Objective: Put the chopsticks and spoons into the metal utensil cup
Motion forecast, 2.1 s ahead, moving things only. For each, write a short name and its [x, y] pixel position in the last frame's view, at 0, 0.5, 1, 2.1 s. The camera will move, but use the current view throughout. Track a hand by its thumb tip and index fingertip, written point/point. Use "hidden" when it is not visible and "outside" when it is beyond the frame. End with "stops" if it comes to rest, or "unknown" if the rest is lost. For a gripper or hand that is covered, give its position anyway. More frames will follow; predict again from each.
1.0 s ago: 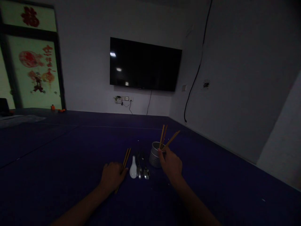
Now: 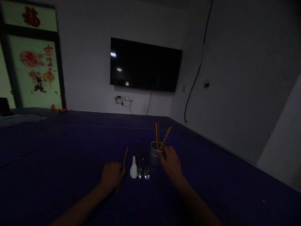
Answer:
pair of wooden chopsticks: [123, 169] [122, 169] [121, 169] [145, 168]
left hand: [125, 167]/[121, 174] [124, 167]/[120, 175] [123, 169]/[119, 175] [132, 175]/[132, 176]
right hand: [159, 151]/[160, 149] [158, 150]/[160, 148] [137, 172]/[133, 172] [140, 165]/[135, 172]

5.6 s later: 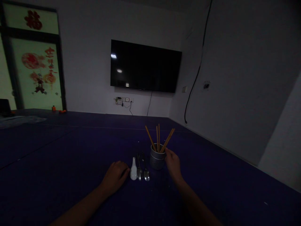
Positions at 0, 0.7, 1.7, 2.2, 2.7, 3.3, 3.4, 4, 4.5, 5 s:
left hand: [129, 169]/[128, 174] [129, 169]/[128, 174] [130, 172]/[134, 166] [130, 173]/[134, 166] [130, 173]/[133, 171] [131, 173]/[131, 175] stops
right hand: [166, 148]/[161, 151] [173, 149]/[170, 148] [132, 178]/[134, 185] [134, 175]/[133, 172] [134, 180]/[134, 173] [133, 179]/[135, 170] [133, 179]/[135, 170] stops

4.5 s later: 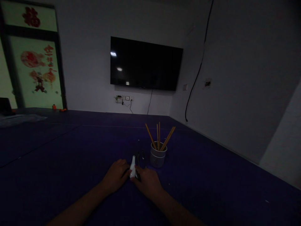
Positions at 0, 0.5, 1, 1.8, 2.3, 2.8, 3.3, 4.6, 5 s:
white ceramic spoon: [133, 168] [133, 168] [133, 168] [132, 168] [132, 168] [131, 167] [138, 164] [167, 147] [165, 149]
right hand: [132, 180]/[134, 169] [133, 179]/[134, 169] [132, 178]/[133, 170] [132, 179]/[133, 170] [132, 179]/[133, 170] [132, 178]/[131, 173] [138, 163]/[136, 160] [165, 146]/[164, 152] [163, 147]/[163, 152]

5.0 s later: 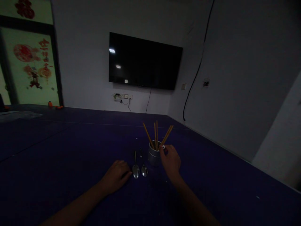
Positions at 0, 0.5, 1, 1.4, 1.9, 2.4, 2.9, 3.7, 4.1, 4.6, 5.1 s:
right hand: [161, 146]/[161, 151] [160, 146]/[160, 150] [162, 146]/[160, 147] [148, 157]/[144, 153] [132, 171]/[133, 177] [133, 176]/[132, 177] [135, 175]/[135, 174] [136, 172]/[138, 172] [137, 171]/[138, 171] [137, 170]/[138, 170] [140, 169]/[141, 168]

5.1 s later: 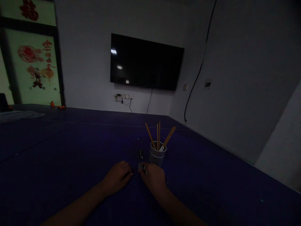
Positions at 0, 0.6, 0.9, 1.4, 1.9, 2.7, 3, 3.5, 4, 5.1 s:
metal spoon: [141, 163] [140, 163] [140, 163] [138, 160] [129, 167] [134, 173] [155, 161] [167, 146] [166, 143] [166, 143]
left hand: [131, 174]/[131, 177] [131, 174]/[131, 177] [132, 174]/[130, 177] [132, 173]/[131, 177] [131, 172]/[132, 164] [134, 178]/[139, 169] [132, 173]/[136, 158] [132, 173]/[136, 164] [133, 173]/[136, 169] [133, 174]/[135, 173]
right hand: [141, 169]/[142, 169] [140, 170]/[144, 170] [140, 170]/[144, 170] [141, 166]/[141, 169] [136, 174]/[135, 178] [137, 175]/[134, 173] [158, 164]/[155, 163] [168, 144]/[166, 146] [164, 147]/[165, 148] [144, 170]/[148, 173]

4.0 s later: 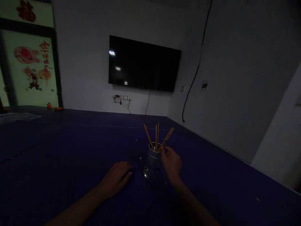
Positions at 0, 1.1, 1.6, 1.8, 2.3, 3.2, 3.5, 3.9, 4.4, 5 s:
metal spoon: [146, 168] [145, 168] [142, 162] [136, 156] [135, 193] [142, 189] [132, 173] [136, 165] [172, 148] [169, 149]
left hand: [131, 174]/[134, 170] [131, 175]/[133, 175] [131, 175]/[133, 175] [131, 175]/[133, 175] [134, 183]/[136, 168] [127, 173]/[132, 170] [123, 166]/[126, 165] [123, 162]/[122, 152] [124, 163]/[124, 153] [125, 165]/[126, 155]
right hand: [162, 147]/[163, 149] [142, 171]/[146, 174] [143, 170]/[145, 171] [139, 171]/[140, 170] [134, 179]/[133, 175] [130, 175]/[131, 178] [125, 184]/[126, 183] [138, 176]/[130, 171] [170, 145]/[167, 145] [168, 145]/[167, 148]

